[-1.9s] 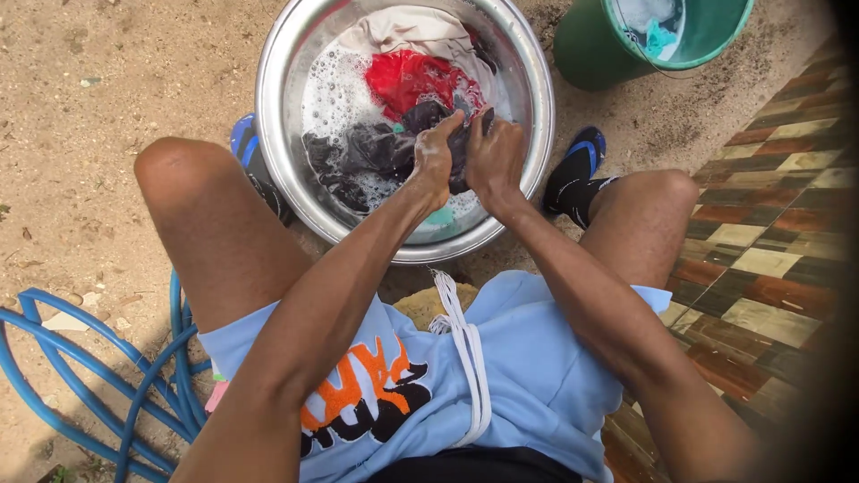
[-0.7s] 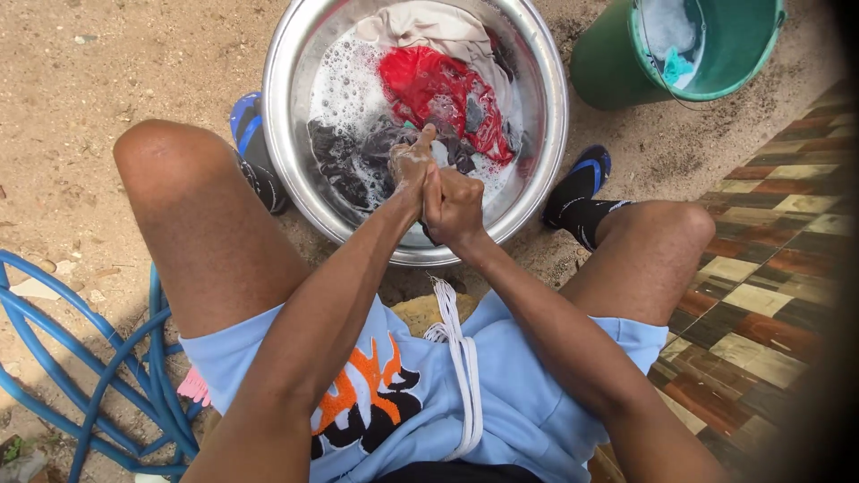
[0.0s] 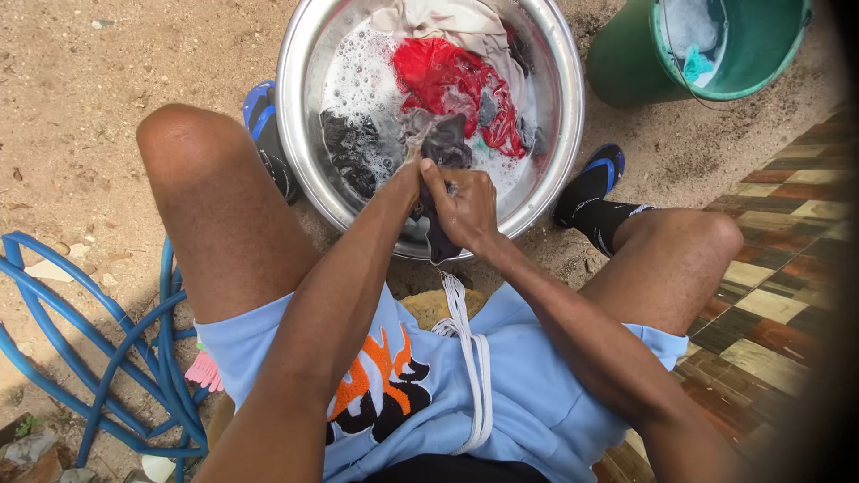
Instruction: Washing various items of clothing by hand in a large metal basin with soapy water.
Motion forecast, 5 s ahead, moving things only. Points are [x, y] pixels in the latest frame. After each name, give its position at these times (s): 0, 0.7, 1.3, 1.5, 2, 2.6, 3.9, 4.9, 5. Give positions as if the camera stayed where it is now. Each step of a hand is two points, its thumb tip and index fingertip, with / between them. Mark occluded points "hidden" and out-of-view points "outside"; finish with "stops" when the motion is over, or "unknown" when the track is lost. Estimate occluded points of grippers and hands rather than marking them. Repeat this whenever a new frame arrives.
dark garment with gray panel: [440, 181] [460, 127] [441, 163] [450, 156] [442, 148] [448, 129] [440, 206] [432, 163] [435, 171]
left hand: [445, 114]/[456, 130] [449, 128]/[442, 140] [439, 125]/[452, 144] [438, 126]/[446, 142] [435, 120]/[445, 138] [432, 114]/[464, 131] [433, 129]/[451, 151] [451, 133]/[457, 146] [446, 128]/[443, 149]
right hand: [435, 152]/[441, 177] [449, 119]/[480, 101] [415, 166]/[430, 179] [432, 153]/[441, 175] [436, 151]/[433, 169] [449, 131]/[442, 151] [437, 137]/[461, 183] [434, 148]/[439, 170] [454, 139]/[454, 158]

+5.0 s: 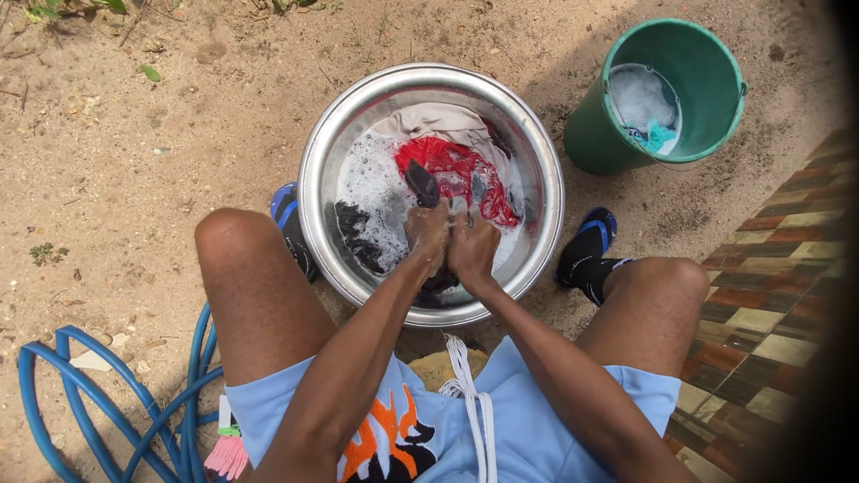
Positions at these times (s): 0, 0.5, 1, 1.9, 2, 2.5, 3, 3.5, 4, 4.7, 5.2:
dark garment with gray panel: [438, 241] [467, 229] [445, 242] [456, 274] [447, 251] [444, 275] [446, 264] [441, 255] [444, 260] [465, 239] [448, 253]
left hand: [446, 202]/[446, 220] [448, 191]/[466, 199] [450, 209]/[454, 220] [451, 205]/[466, 225] [452, 203]/[467, 224] [437, 187]/[449, 205] [444, 217]/[463, 230] [437, 220]/[436, 244] [430, 208]/[454, 234] [456, 205]/[476, 222] [442, 205]/[452, 223]
right hand: [450, 215]/[452, 231] [476, 193]/[460, 200] [430, 232]/[447, 261] [455, 214]/[457, 239] [443, 226]/[453, 255] [444, 233]/[448, 196] [447, 218]/[451, 239] [445, 237]/[446, 239] [452, 211]/[453, 234] [474, 207]/[458, 219] [451, 216]/[455, 243]

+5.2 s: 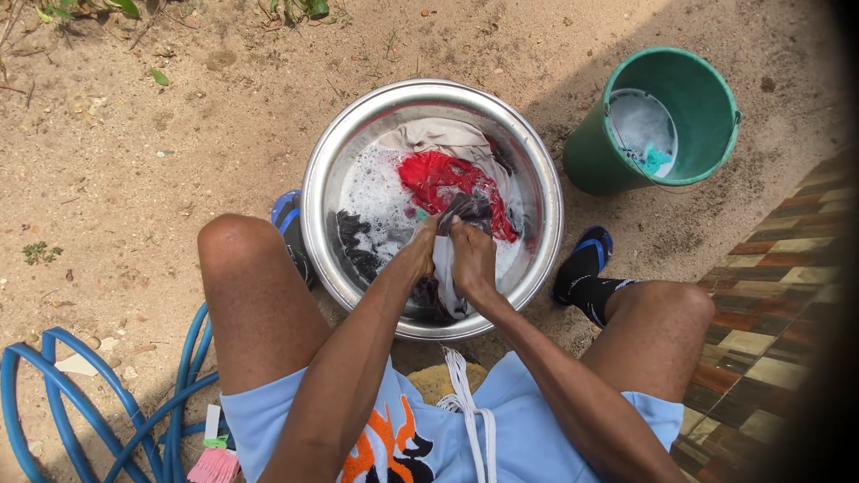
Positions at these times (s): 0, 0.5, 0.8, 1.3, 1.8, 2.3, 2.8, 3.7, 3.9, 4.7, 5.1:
dark garment with gray panel: [448, 258] [457, 270] [473, 229] [440, 249] [456, 254] [434, 256] [440, 257] [452, 281] [446, 284] [445, 267] [452, 265]
left hand: [443, 210]/[453, 228] [466, 216]/[451, 220] [459, 208]/[442, 245] [429, 206]/[438, 224] [454, 204]/[444, 223] [440, 199]/[448, 219] [426, 211]/[433, 235] [441, 220]/[452, 231] [445, 203]/[452, 227] [444, 214]/[452, 229] [456, 214]/[453, 232]
right hand: [455, 221]/[457, 248] [464, 216]/[453, 216] [488, 192]/[483, 209] [439, 233]/[445, 254] [469, 213]/[452, 228] [435, 217]/[442, 243] [444, 230]/[446, 246] [444, 220]/[463, 254] [457, 208]/[462, 234] [449, 225]/[448, 249] [472, 212]/[458, 233]

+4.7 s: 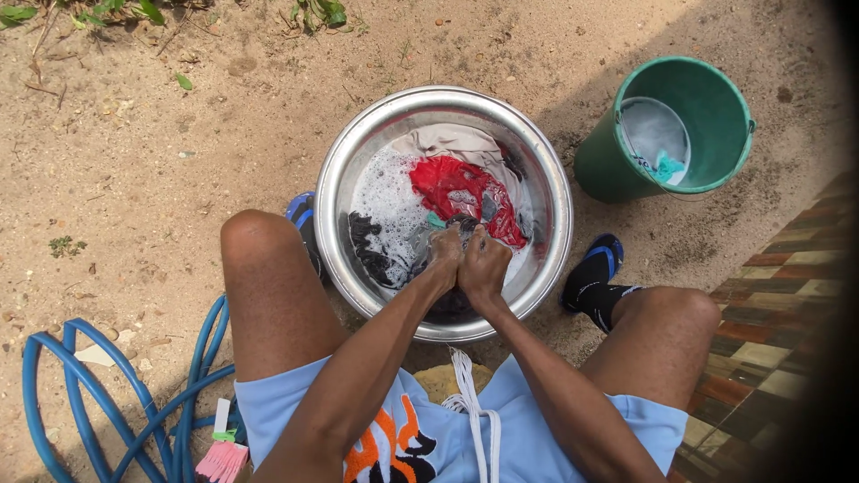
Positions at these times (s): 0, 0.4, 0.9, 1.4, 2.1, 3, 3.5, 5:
dark garment with gray panel: [459, 275] [466, 273] [448, 268] [466, 260] [456, 262] [467, 241] [442, 255] [471, 240]
left hand: [458, 223]/[465, 238] [470, 223]/[467, 241] [460, 217]/[465, 233] [452, 219]/[459, 236] [454, 220]/[460, 234] [457, 215]/[469, 241] [448, 230]/[445, 214] [459, 223]/[466, 242]
right hand: [464, 233]/[463, 256] [486, 221]/[471, 241] [453, 231]/[461, 261] [475, 215]/[476, 249] [442, 237]/[457, 268] [471, 207]/[472, 220] [440, 237]/[442, 262] [465, 219]/[463, 229]

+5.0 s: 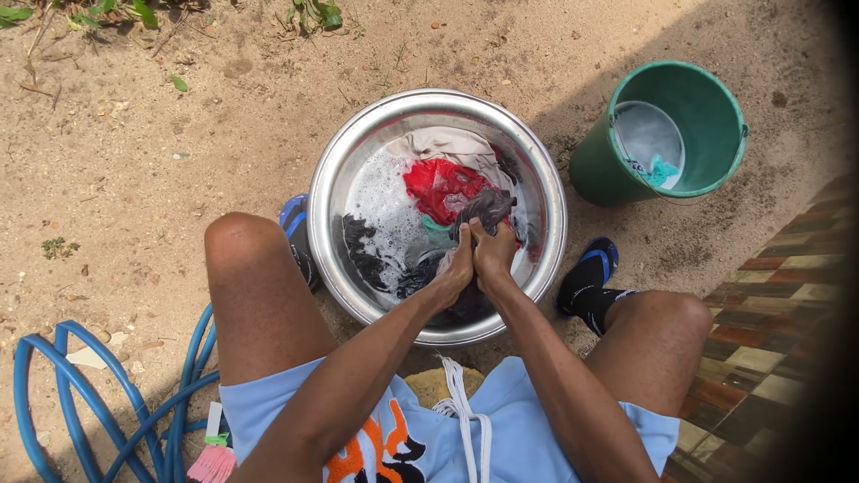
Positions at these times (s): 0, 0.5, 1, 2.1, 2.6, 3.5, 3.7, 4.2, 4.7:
dark garment with gray panel: [478, 241] [459, 272] [472, 270] [471, 260] [491, 241] [484, 254] [472, 254] [470, 263] [484, 236]
left hand: [466, 223]/[472, 243] [456, 216]/[455, 233] [480, 217]/[474, 237] [474, 199]/[467, 227] [470, 198]/[487, 229] [475, 216]/[493, 235] [451, 206]/[483, 228] [466, 212]/[463, 238] [473, 219]/[462, 253]
right hand: [473, 220]/[470, 230] [457, 231]/[471, 263] [489, 212]/[487, 242] [492, 218]/[487, 244] [503, 201]/[497, 206] [486, 205]/[477, 214] [474, 213]/[470, 231] [482, 214]/[480, 248] [484, 209]/[489, 215]

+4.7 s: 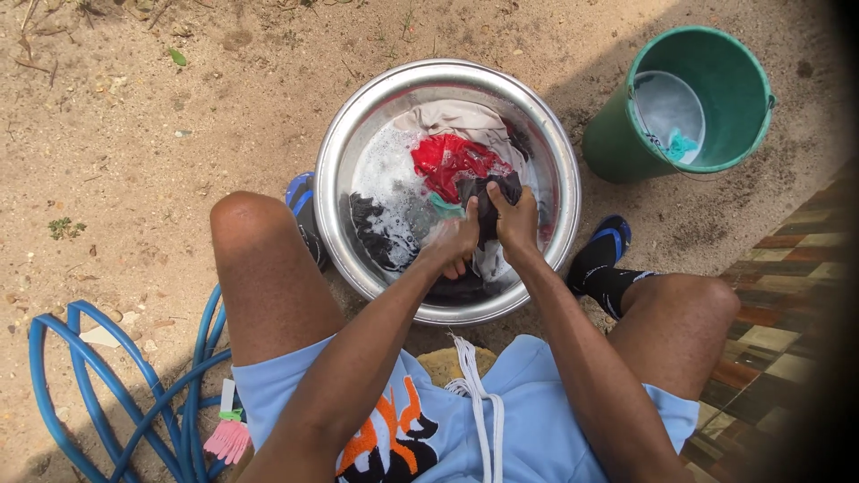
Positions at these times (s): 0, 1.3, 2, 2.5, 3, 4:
dark garment with gray panel: [487, 217] [456, 252] [477, 240] [451, 236] [460, 264] [457, 244]
left hand: [476, 200]/[465, 235] [452, 187]/[478, 209] [478, 203]/[493, 235] [453, 202]/[460, 216] [480, 211]/[469, 216] [449, 204]/[455, 221]
right hand: [488, 189]/[493, 196] [471, 208]/[469, 221] [493, 197]/[479, 219] [446, 222]/[459, 255] [484, 194]/[474, 204] [472, 208]/[467, 233]

